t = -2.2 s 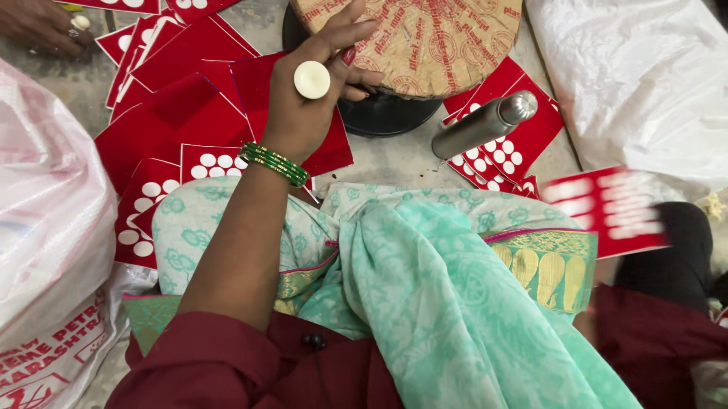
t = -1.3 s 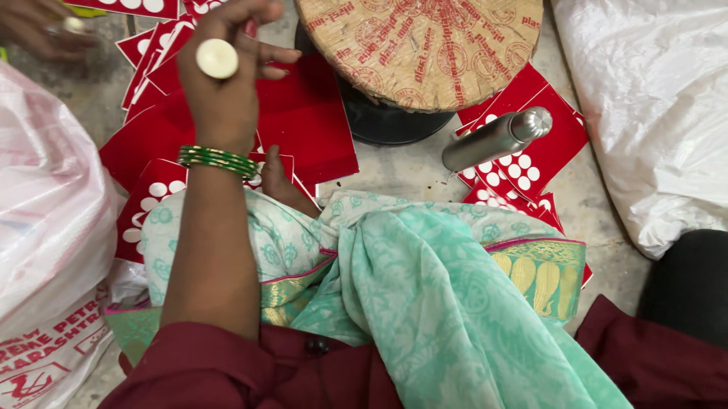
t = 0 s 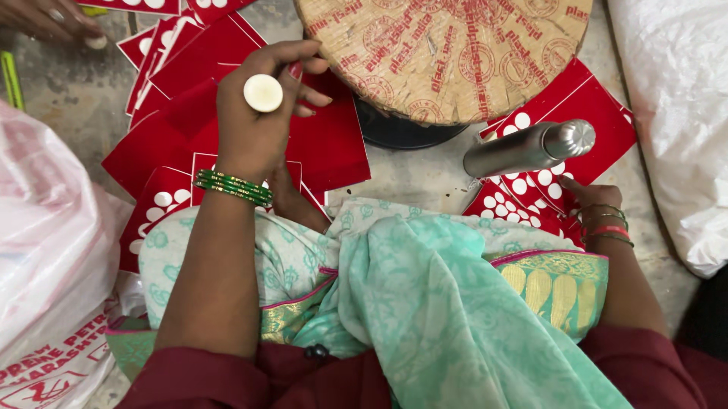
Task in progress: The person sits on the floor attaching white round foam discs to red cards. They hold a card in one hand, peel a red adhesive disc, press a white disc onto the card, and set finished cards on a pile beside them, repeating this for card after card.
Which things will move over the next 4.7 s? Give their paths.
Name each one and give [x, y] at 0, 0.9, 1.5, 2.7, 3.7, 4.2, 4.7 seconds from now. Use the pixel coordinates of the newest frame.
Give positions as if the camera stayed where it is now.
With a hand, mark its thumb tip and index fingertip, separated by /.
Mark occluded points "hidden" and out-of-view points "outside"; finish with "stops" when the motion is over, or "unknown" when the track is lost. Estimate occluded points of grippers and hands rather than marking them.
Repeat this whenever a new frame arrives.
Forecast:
white chess piece: [263, 93] [258, 104] [248, 95] [344, 163] [347, 154] [355, 158] [358, 157]
red adhesive disc sheet: hidden outside [373, 114] [356, 210] [360, 207] [365, 205] [365, 200]
left hand: [294, 70]/[308, 45] [290, 74]/[297, 42] [287, 73]/[298, 58] [376, 152]/[379, 142] [377, 157]/[360, 157] [380, 154]/[379, 134] [372, 157]/[378, 127]
right hand: [552, 171]/[574, 189] outside [461, 167]/[468, 136] [387, 168]/[384, 133] [400, 158]/[394, 135] [422, 134]/[417, 127] [368, 174]/[378, 176]

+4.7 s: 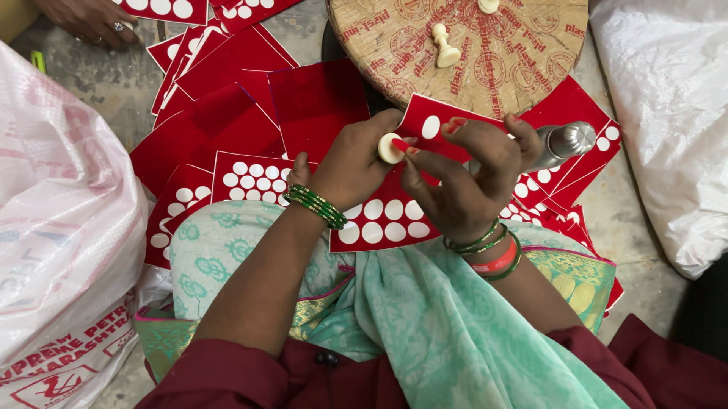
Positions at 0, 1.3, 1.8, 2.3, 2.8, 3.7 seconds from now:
white chess piece: [390, 148] [379, 143] [366, 130] [363, 121] [369, 131] hidden
red adhesive disc sheet: [396, 187] [400, 179] [401, 168] [400, 166] [391, 173] [389, 178]
red adhesive disc: [400, 145] [380, 143] [369, 128] [365, 117] [373, 128] hidden
left hand: [403, 148]/[410, 120] [399, 137]/[408, 109] [399, 143]/[395, 116] [394, 131]/[392, 111] [399, 136]/[397, 113] [51, 18]/outside
right hand: [407, 157]/[420, 157] [394, 163]/[415, 149] [456, 111]/[460, 102] [432, 119]/[449, 93] [409, 142]/[415, 115] [444, 142]/[447, 132]

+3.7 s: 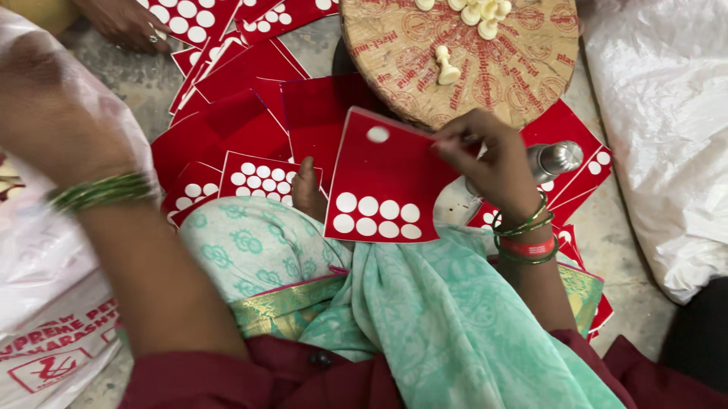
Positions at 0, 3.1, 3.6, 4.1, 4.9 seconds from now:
red adhesive disc sheet: [389, 180] [416, 172] [415, 175] [417, 172] [424, 158]
bunch of three white chess pieces: hidden [403, 11] [415, 15] [430, 33] [300, 39]
left hand: [104, 17]/outside [380, 15]/[383, 8] [406, 9]/[402, 8] [414, 33]/[423, 11] [354, 55]/[340, 46]
right hand: [441, 149]/[444, 140] [445, 167]/[447, 160] [446, 169]/[446, 161] [445, 166]/[451, 158] [465, 140]/[466, 137]

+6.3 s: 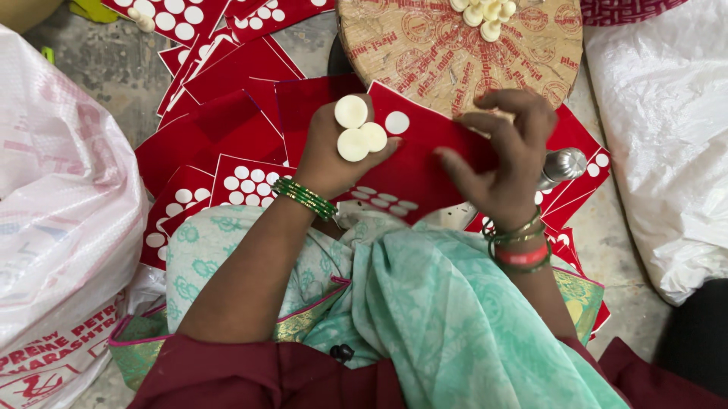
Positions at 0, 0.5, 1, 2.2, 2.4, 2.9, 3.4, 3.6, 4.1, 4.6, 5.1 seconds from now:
red adhesive disc sheet: [415, 157] [411, 190] [419, 195] [413, 180] [408, 178] [407, 165] [400, 176] [396, 179] [388, 197] stops
bunch of three white chess pieces: [358, 130] [360, 147] [370, 167] [370, 170] [368, 164] [341, 126] [359, 143] [357, 140] [359, 143] [382, 157] [374, 153]
left hand: [401, 144]/[370, 135] [412, 168]/[377, 153] [413, 180]/[386, 159] [385, 188]/[383, 160] [385, 179]/[382, 152] [389, 149]/[359, 138] [401, 158]/[375, 145] [401, 156]/[373, 145] [404, 154]/[373, 146] [409, 156]/[386, 139] [410, 161]/[389, 140]
right hand: [439, 147]/[466, 119] [416, 179]/[425, 145] [432, 181]/[427, 162] [431, 171]/[433, 162] [425, 164]/[426, 154] [400, 170]/[419, 137] [405, 177]/[414, 155] [405, 178]/[411, 157] [411, 174]/[409, 153] [417, 169]/[419, 158] [433, 164]/[429, 155]

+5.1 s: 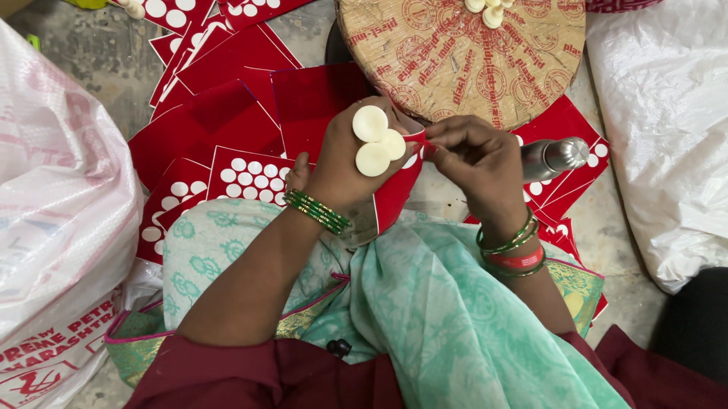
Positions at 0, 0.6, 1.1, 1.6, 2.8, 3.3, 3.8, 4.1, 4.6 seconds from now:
red adhesive disc sheet: [395, 191] [396, 201] [393, 204] [395, 204] [398, 202] [417, 188] [425, 172] [426, 156] [406, 161]
bunch of three white chess pieces: [377, 142] [392, 161] [393, 162] [390, 162] [387, 159] [375, 149] [344, 135] [313, 112] [336, 122]
red adhesive disc: [421, 137] [414, 159] [410, 160] [407, 162] [404, 164] [393, 152] [365, 142] [331, 120] [352, 129]
left hand: [413, 150]/[391, 128] [424, 162]/[421, 142] [423, 160]/[406, 139] [424, 162]/[409, 136] [418, 167]/[406, 144] [418, 162]/[392, 150] [407, 160]/[365, 143] [370, 140]/[333, 125] [379, 145]/[352, 136]
right hand: [436, 153]/[432, 144] [423, 166]/[435, 170] [417, 165]/[422, 171] [415, 168]/[422, 168] [409, 190]/[414, 152] [394, 194]/[414, 155] [467, 126]/[460, 81] [467, 117]/[482, 93] [432, 131]/[477, 94]

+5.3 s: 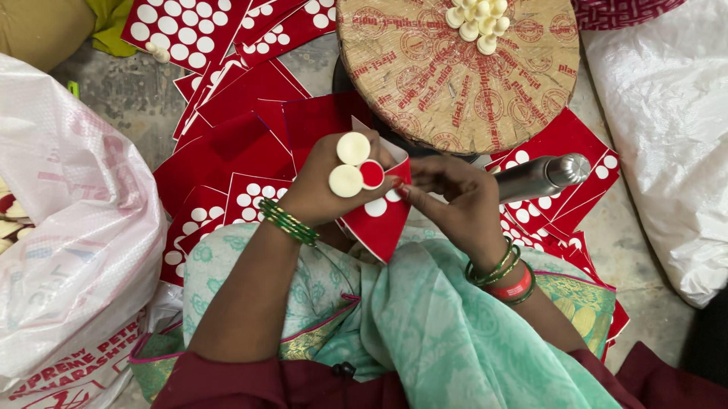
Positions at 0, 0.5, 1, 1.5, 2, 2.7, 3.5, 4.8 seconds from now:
red adhesive disc sheet: [383, 207] [382, 213] [398, 212] [399, 222] [395, 224] [406, 231] [411, 192] [382, 216]
bunch of three white chess pieces: [356, 168] [367, 169] [381, 165] [390, 171] [386, 170] [401, 185] [344, 170] [364, 184]
red adhesive disc: [371, 174] [380, 173] hidden hidden hidden hidden [359, 176] [378, 190]
red adhesive disc: hidden hidden hidden [392, 186] [386, 185] [396, 200] [330, 182] [351, 199]
left hand: [397, 183]/[376, 172] [403, 178]/[380, 165] [399, 174]/[393, 150] [402, 177]/[399, 152] [399, 176]/[394, 153] [415, 180]/[399, 169] [395, 187]/[370, 178] [399, 190]/[382, 177]
right hand: [407, 192]/[409, 168] [412, 183]/[410, 173] [435, 175]/[444, 172] [401, 197]/[400, 199] [394, 198]/[389, 190] [400, 201]/[407, 192] [454, 146]/[460, 134] [439, 174]/[441, 166]

